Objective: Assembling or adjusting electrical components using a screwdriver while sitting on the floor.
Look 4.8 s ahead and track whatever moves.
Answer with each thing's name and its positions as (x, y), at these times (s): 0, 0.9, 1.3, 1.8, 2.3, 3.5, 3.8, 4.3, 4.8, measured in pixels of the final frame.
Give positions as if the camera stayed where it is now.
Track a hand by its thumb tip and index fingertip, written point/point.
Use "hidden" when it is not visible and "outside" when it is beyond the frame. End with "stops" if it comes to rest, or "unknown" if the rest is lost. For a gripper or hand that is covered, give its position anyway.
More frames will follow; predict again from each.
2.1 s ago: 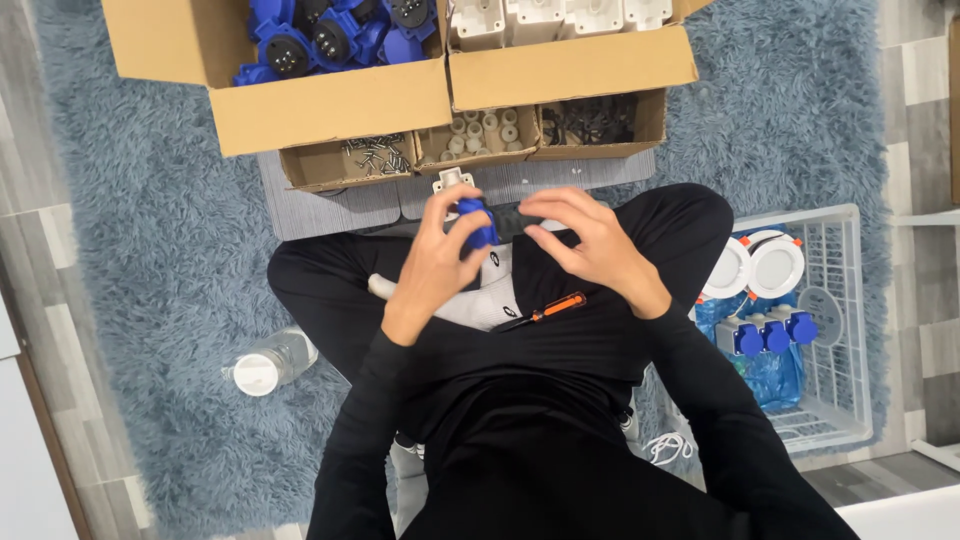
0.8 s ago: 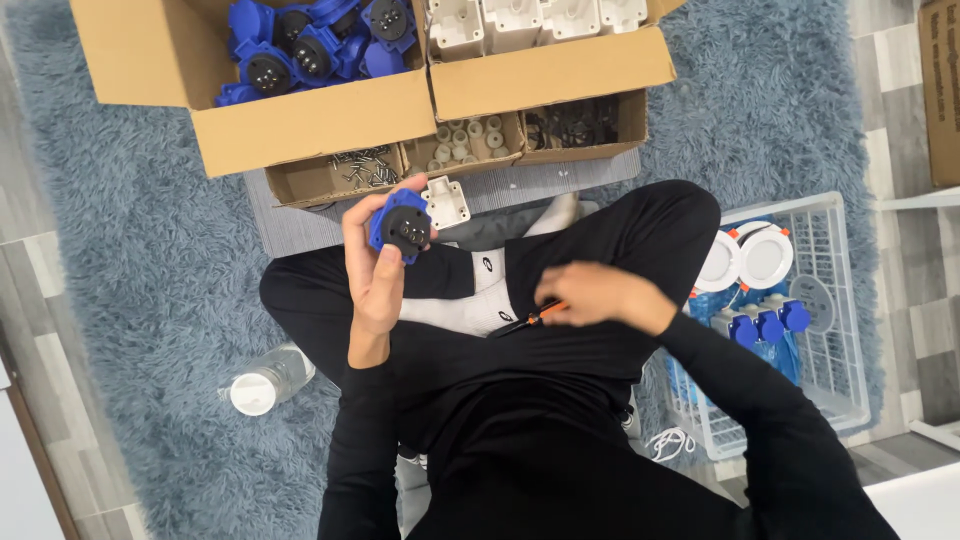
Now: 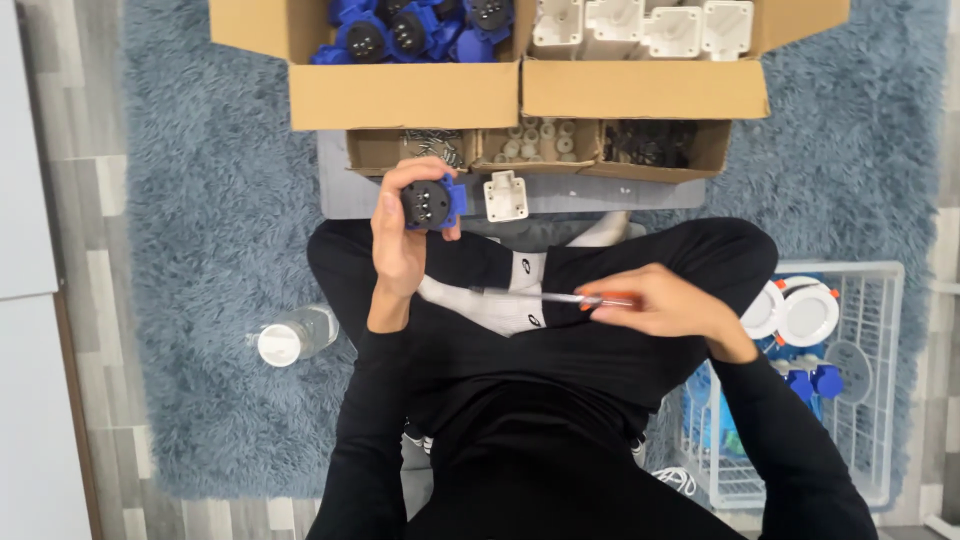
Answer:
blue and black electrical socket: (430, 202) (444, 220) (443, 227) (433, 228) (426, 221) (430, 225) (432, 225) stops
orange-handled screwdriver: (570, 299) (571, 246) (562, 260) (554, 266) (544, 261) (544, 270) (545, 267) (538, 263) (532, 268)
left hand: (381, 192)/(437, 175) (488, 212)/(468, 191) (483, 200)/(469, 216) (471, 198)/(460, 222) (461, 191)/(449, 216) (461, 192)/(451, 213) (467, 194)/(455, 213) (457, 187)/(455, 211) (446, 184)/(452, 211)
right hand: (603, 319)/(583, 298) (603, 264)/(602, 245) (602, 269)/(575, 265) (590, 272)/(571, 286) (579, 270)/(562, 280) (573, 287)/(560, 279) (569, 289)/(565, 270) (563, 284)/(553, 270) (549, 289)/(541, 264)

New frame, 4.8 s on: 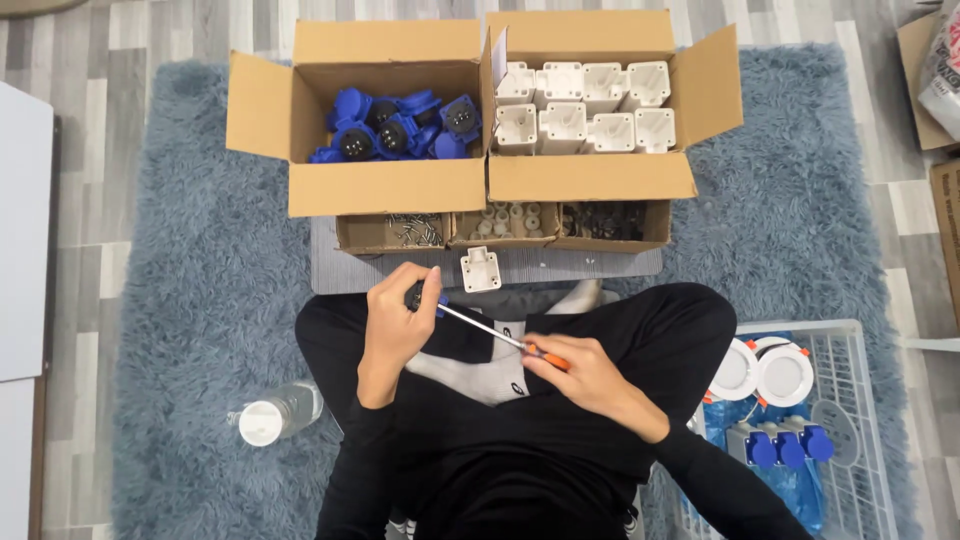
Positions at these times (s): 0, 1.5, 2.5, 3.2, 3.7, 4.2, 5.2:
blue and black electrical socket: (423, 297) (423, 302) (432, 301) (423, 313) (441, 313) (502, 350) (530, 371)
orange-handled screwdriver: (511, 341) (515, 345) (511, 363) (499, 368) (548, 400) (540, 395) (540, 395)
left hand: (435, 269)/(440, 291) (449, 277)/(444, 296) (450, 275)/(447, 300) (444, 293)/(438, 311) (477, 334)/(459, 294) (500, 329)/(519, 331) (516, 344)/(541, 378)
right hand: (529, 361)/(521, 338) (533, 366)/(527, 340) (539, 383)/(521, 371) (520, 390)/(509, 374) (570, 408)/(563, 395) (529, 377)/(528, 333) (566, 342)/(550, 349)

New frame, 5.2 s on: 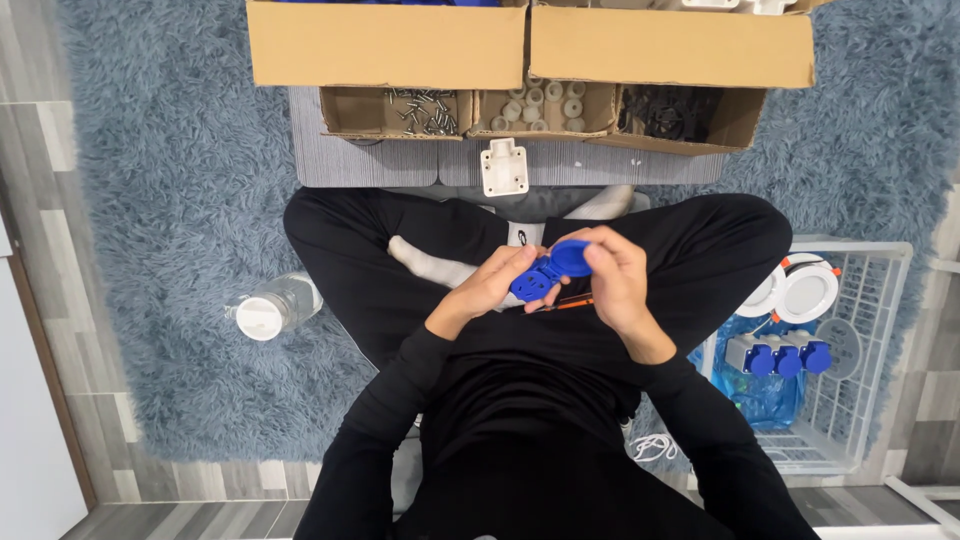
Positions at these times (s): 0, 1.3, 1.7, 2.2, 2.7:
blue and black electrical socket: (543, 274) (538, 252) (560, 238) (567, 241) (558, 259)
left hand: (531, 245)/(556, 284) (557, 262)/(553, 223) (561, 267)/(550, 202) (561, 275)/(551, 201) (559, 284)/(547, 195)
right hand: (589, 244)/(568, 249) (552, 259)/(547, 218) (551, 243)/(570, 205) (556, 241)/(567, 205) (542, 265)/(549, 229)

